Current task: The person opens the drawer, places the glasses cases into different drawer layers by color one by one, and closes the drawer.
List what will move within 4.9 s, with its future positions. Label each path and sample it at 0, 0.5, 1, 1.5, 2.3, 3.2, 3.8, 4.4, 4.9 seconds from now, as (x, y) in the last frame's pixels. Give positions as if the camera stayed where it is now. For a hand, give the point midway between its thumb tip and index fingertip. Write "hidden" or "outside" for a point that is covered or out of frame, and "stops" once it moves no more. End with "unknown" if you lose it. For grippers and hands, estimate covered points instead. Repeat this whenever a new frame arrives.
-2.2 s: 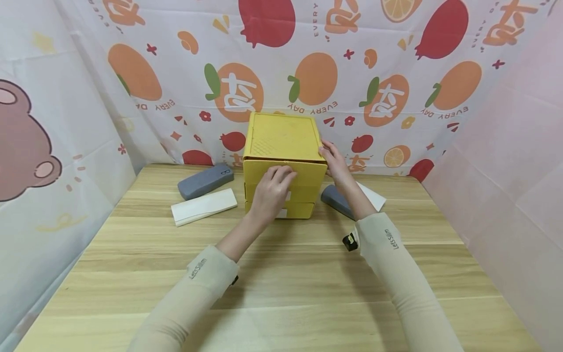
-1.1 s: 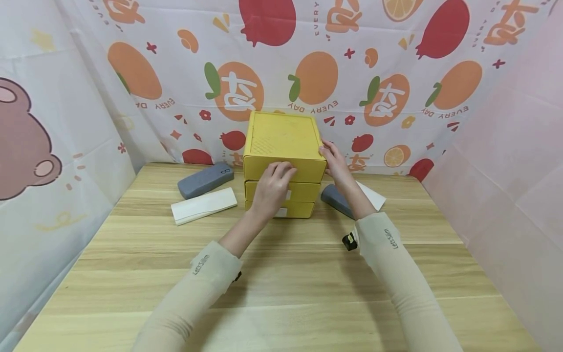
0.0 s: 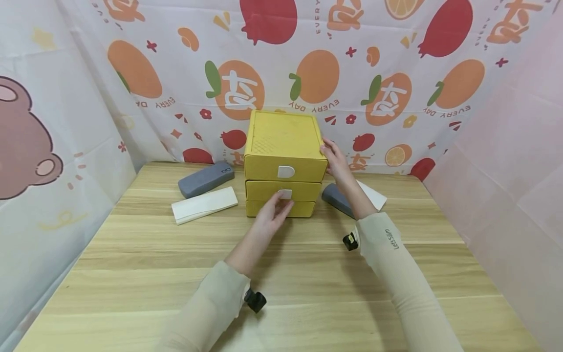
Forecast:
yellow drawer with white handle: (284, 192) (284, 192) (283, 196) (284, 199) (284, 207) (285, 214) stops
left hand: (268, 192) (268, 190) (267, 194) (268, 203) (268, 223) (269, 235) (268, 240) (268, 243) (297, 270)

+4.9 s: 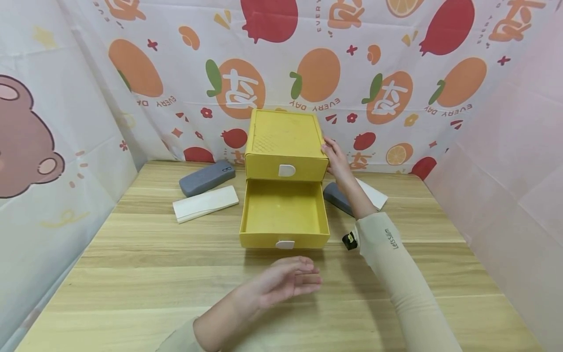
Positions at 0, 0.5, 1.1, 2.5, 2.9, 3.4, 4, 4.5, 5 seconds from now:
white glasses case: (206, 203) (206, 203) (206, 203) (207, 202) (209, 202) (211, 205) (211, 204) (207, 198) (202, 192)
left hand: (297, 268) (240, 202) (190, 169) (193, 202) (194, 204) (198, 205) (197, 204) (191, 199) (187, 192)

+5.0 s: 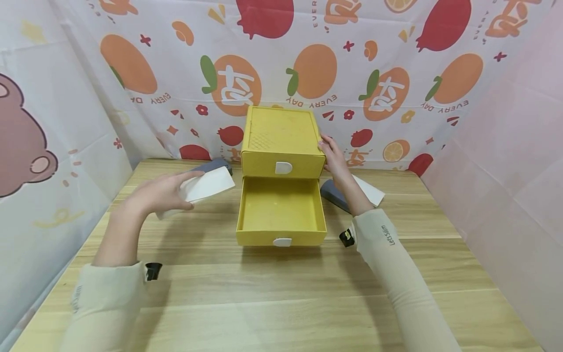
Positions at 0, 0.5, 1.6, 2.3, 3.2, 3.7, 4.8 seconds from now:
white glasses case: (198, 191) (213, 192) (277, 197) (280, 200) (278, 195) stops
left hand: (183, 190) (199, 194) (267, 200) (270, 201) (268, 194) (267, 193) (267, 156)

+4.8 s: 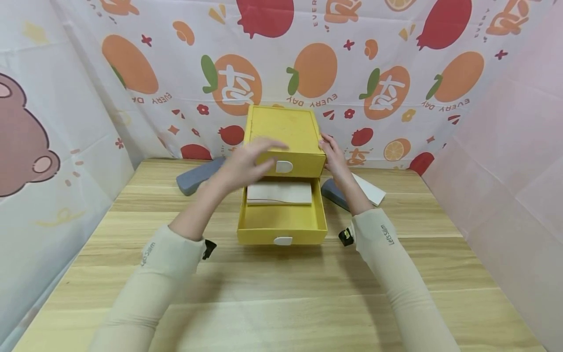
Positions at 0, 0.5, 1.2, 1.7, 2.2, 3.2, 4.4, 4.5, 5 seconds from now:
left hand: (268, 155) (234, 121) (233, 129) stops
right hand: (306, 135) (306, 136) (307, 136) (339, 165) (357, 197) (362, 200) (364, 199) (365, 200) (367, 204)

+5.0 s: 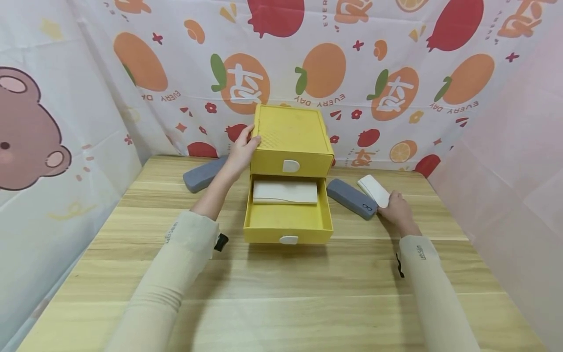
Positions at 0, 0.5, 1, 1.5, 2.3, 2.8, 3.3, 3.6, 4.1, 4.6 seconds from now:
white glasses case: (376, 194) (378, 195) (378, 194) (380, 193) (363, 178) (358, 181) (356, 190) (353, 193) (331, 199) (302, 201)
right hand: (372, 205) (372, 203) (367, 200) (372, 198) (357, 185) (352, 189) (352, 199) (351, 202) (328, 208) (300, 208)

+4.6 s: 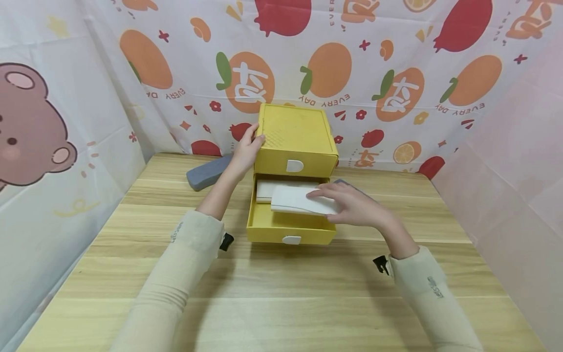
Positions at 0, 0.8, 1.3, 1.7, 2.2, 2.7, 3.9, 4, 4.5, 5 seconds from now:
yellow drawer with white handle: (291, 213) (291, 213) (291, 213) (291, 213) (291, 213) (291, 213) (291, 212) (291, 211) (294, 204) (292, 198)
white glasses case: (306, 200) (286, 213) stops
right hand: (303, 208) (283, 218) (280, 220) (281, 220) (276, 218) (274, 222) (271, 244) (271, 243) (273, 228) (271, 217)

